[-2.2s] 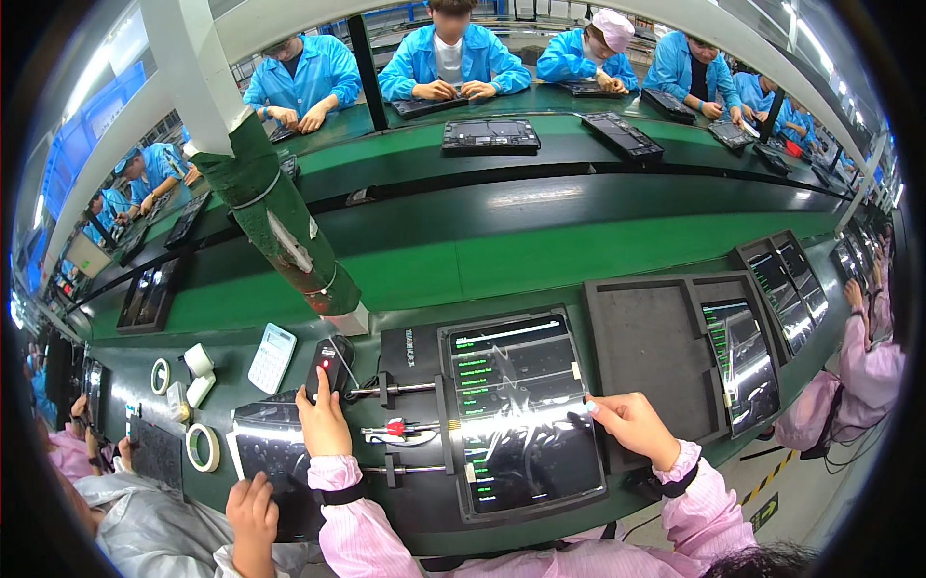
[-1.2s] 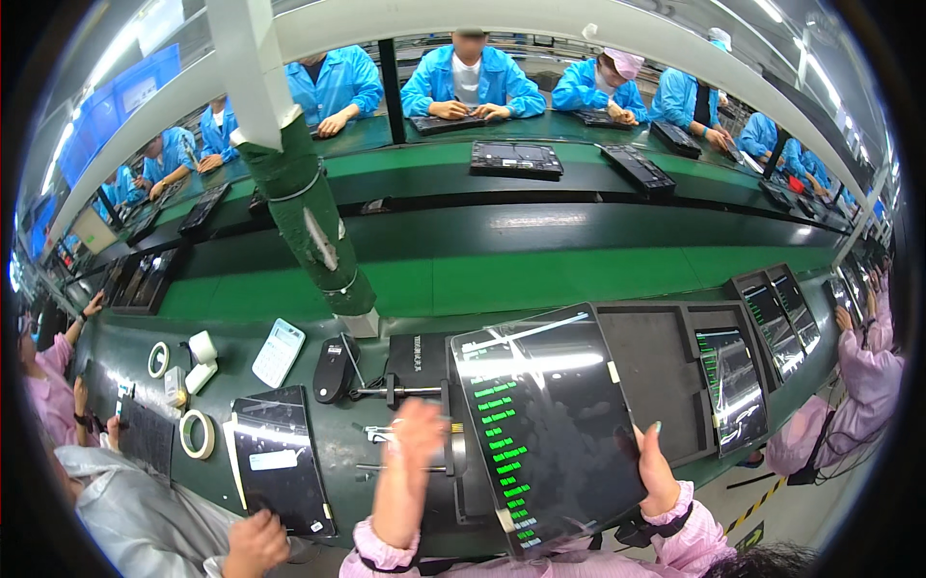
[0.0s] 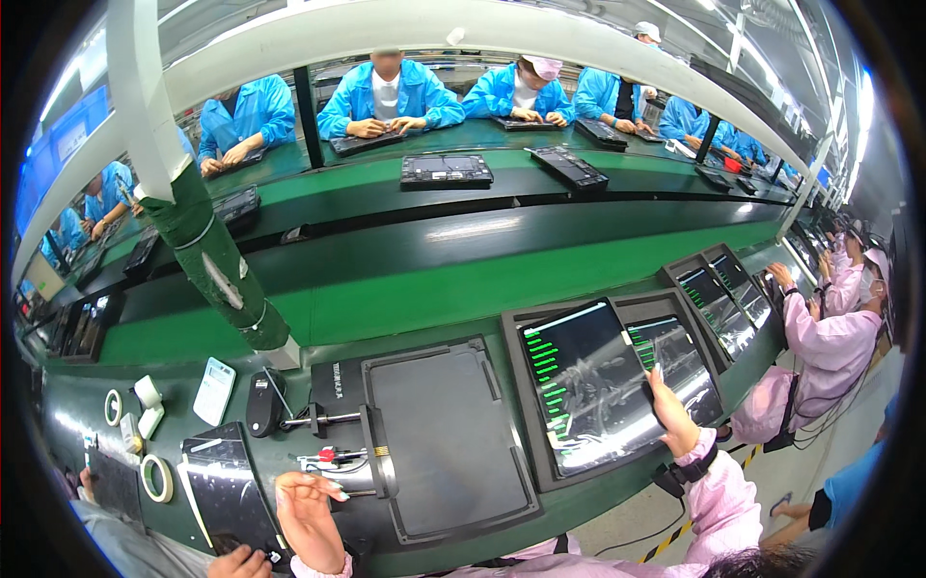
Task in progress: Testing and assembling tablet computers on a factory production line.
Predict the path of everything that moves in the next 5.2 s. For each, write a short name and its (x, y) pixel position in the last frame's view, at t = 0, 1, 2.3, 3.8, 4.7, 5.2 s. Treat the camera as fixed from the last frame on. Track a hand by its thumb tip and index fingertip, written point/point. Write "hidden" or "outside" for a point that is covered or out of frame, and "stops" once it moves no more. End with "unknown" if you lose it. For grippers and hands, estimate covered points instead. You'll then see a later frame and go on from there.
black tablet with green test menu: (680, 368) (671, 377) (474, 444) (452, 434) (459, 436) (466, 437)
left hand: (273, 487)/(303, 480) (263, 486)/(293, 477) (403, 496)/(402, 482) (436, 489)/(396, 472) (372, 510)/(354, 470) (335, 460)/(326, 447)
right hand: (656, 365)/(629, 370) (720, 358)/(709, 390) (591, 455)/(535, 436) (550, 417)/(513, 422) (523, 439)/(526, 416) (527, 443)/(532, 419)

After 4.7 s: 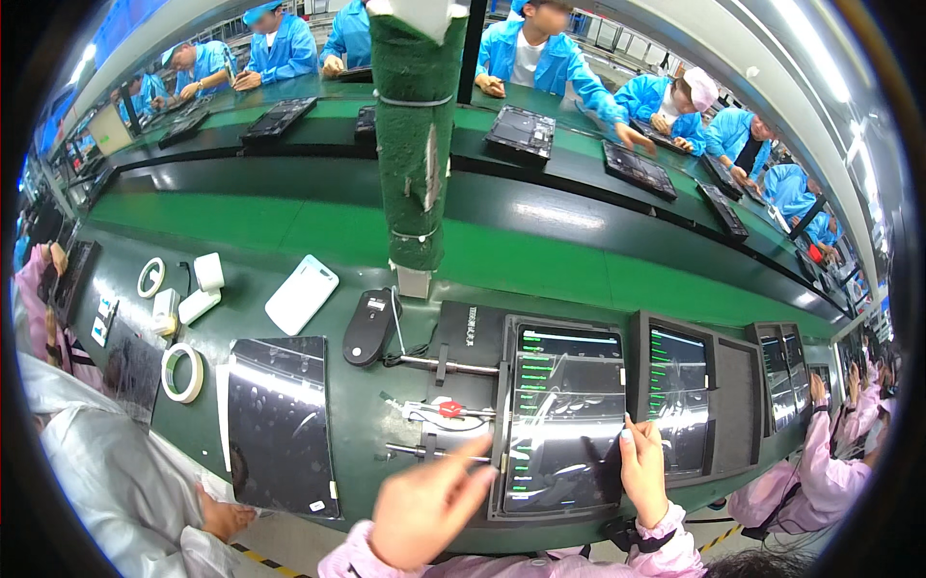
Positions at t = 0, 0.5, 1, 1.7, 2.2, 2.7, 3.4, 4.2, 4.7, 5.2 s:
black tablet with green test menu: (679, 402) (679, 402) (679, 402) (679, 402) (679, 402) (679, 402) (679, 402) (679, 402) (679, 402) (695, 340)
black tablet with green test menu: (564, 419) (568, 422) (566, 421) (564, 421) (564, 421) (572, 417) (697, 421) (710, 395) (727, 396) (741, 337)
black two-slot foam tray: (715, 402) (715, 402) (715, 402) (715, 402) (715, 402) (715, 402) (715, 402) (715, 402) (722, 390) (715, 337)
red-handled toggle clamp: (450, 410) (445, 410) (455, 410) (449, 408) (449, 408) (446, 406) (430, 405) stops
left hand: (487, 481)/(479, 433) (448, 416)/(444, 399) (459, 420)/(455, 399) (456, 418)/(455, 399) (458, 419)/(455, 398) (457, 419)/(453, 399) (608, 553)/(638, 498) (527, 472)/(541, 454) (666, 403)/(676, 398) (530, 396)/(544, 383)
right hand: (619, 438)/(624, 417) (622, 442)/(629, 422) (619, 447)/(627, 420) (609, 448)/(626, 420) (607, 449)/(625, 420) (625, 448)/(638, 411) (749, 465)/(726, 424) (752, 407)/(740, 399) (700, 473)/(718, 462) (665, 416)/(707, 403)

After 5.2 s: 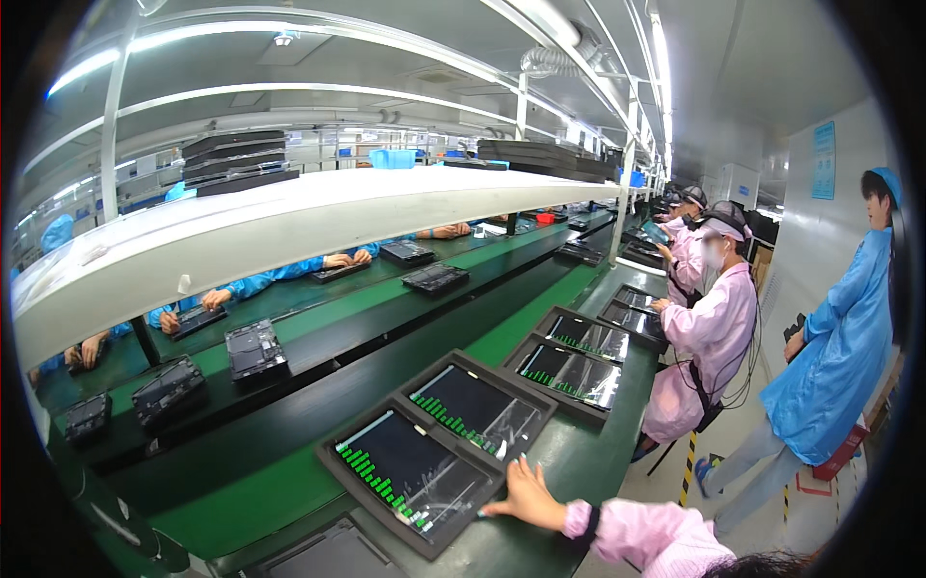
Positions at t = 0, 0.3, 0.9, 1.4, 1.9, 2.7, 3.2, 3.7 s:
black tablet with green test menu: (412, 471) (348, 416) (160, 513) stops
black tablet with green test menu: (475, 409) (418, 374) (225, 485) stops
black tablet with green test menu: (570, 374) (570, 374) (571, 375) (500, 469) (460, 545) (463, 539) (416, 576) outside
black tablet with green test menu: (589, 337) (589, 337) (594, 339) (564, 412) (543, 455) stops
black two-slot foam tray: (443, 439) (385, 395) (188, 503) stops
black two-slot foam tray: (577, 354) (577, 354) (579, 357) (532, 442) (497, 494) stops
right hand: (480, 515)/(515, 464) (400, 449)/(434, 419) (556, 396)/(568, 395) (459, 497)/(500, 499) (489, 493)/(510, 489) (502, 490)/(494, 486) (483, 516)/(458, 529) (418, 563)/(404, 571)

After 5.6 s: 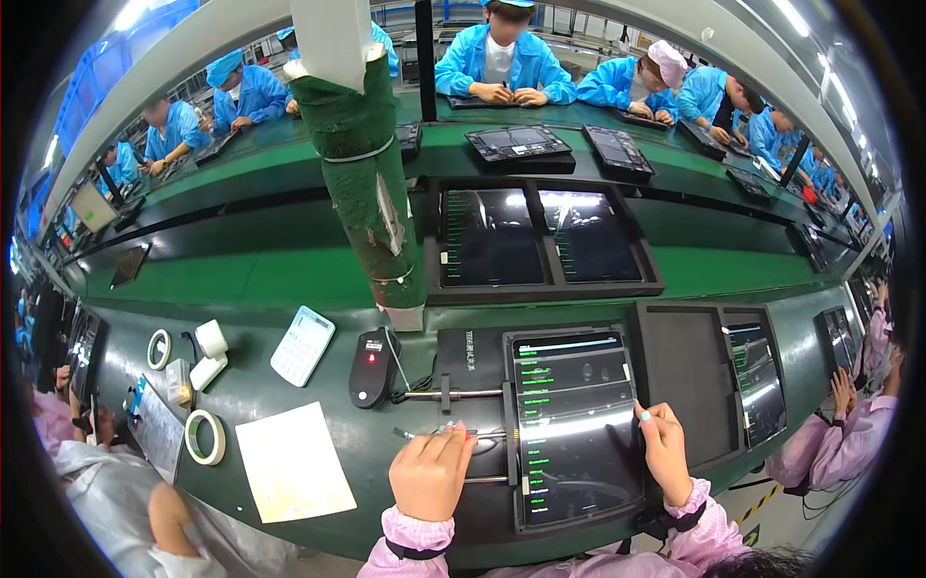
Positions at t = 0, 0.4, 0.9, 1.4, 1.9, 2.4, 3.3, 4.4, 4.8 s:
black tablet with green test menu: (577, 426) (577, 422) (593, 413) (706, 388) (692, 384) stops
black tablet with green test menu: (757, 383) (757, 383) (757, 383) (757, 383) (757, 383) (740, 383) (764, 368) (604, 431) (602, 441)
red-handled toggle clamp: (460, 432) (458, 428) (458, 430) (460, 426) (455, 430) (466, 428) (412, 434) stops
left hand: (466, 441)/(461, 429) (468, 436)/(460, 424) (471, 433)/(460, 425) (458, 431)/(448, 426) (441, 432)/(434, 425) (445, 429)/(440, 422) (401, 418)/(401, 402) (554, 470)/(549, 472) (522, 429)/(525, 440)
right hand: (645, 416)/(636, 412) (641, 411)/(634, 403) (661, 417)/(653, 387) (748, 400)/(740, 372) (747, 377)/(732, 371) (780, 381)/(776, 389) (824, 361)/(793, 362) (681, 419)/(637, 421) (684, 423)/(635, 429)

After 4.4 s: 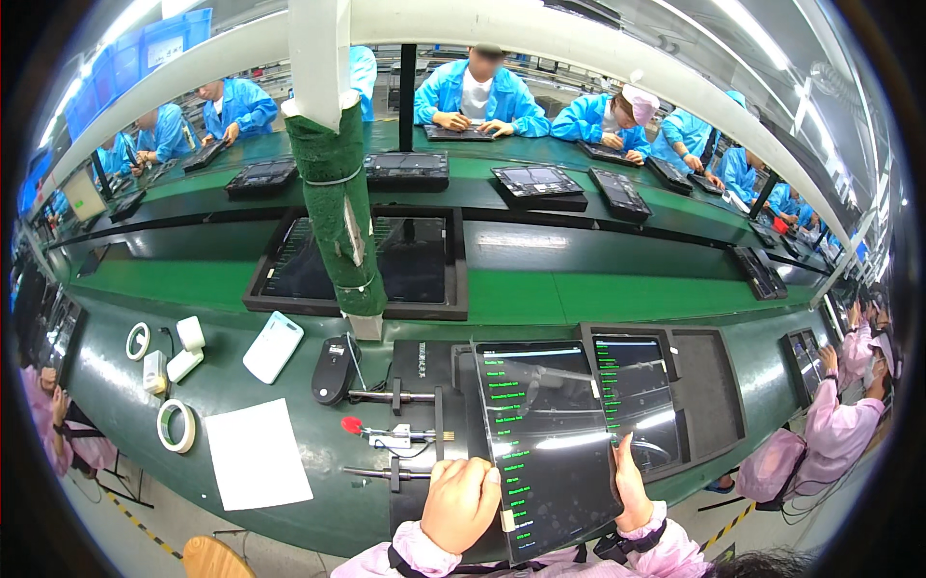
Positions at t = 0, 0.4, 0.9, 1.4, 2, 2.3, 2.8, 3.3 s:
left hand: (496, 474)/(491, 475) (462, 430)/(468, 444) (473, 418)/(467, 426) (468, 430)/(465, 410) (444, 436)/(439, 407) (401, 440)/(393, 402) (361, 428)/(354, 430) (382, 435)/(367, 431)

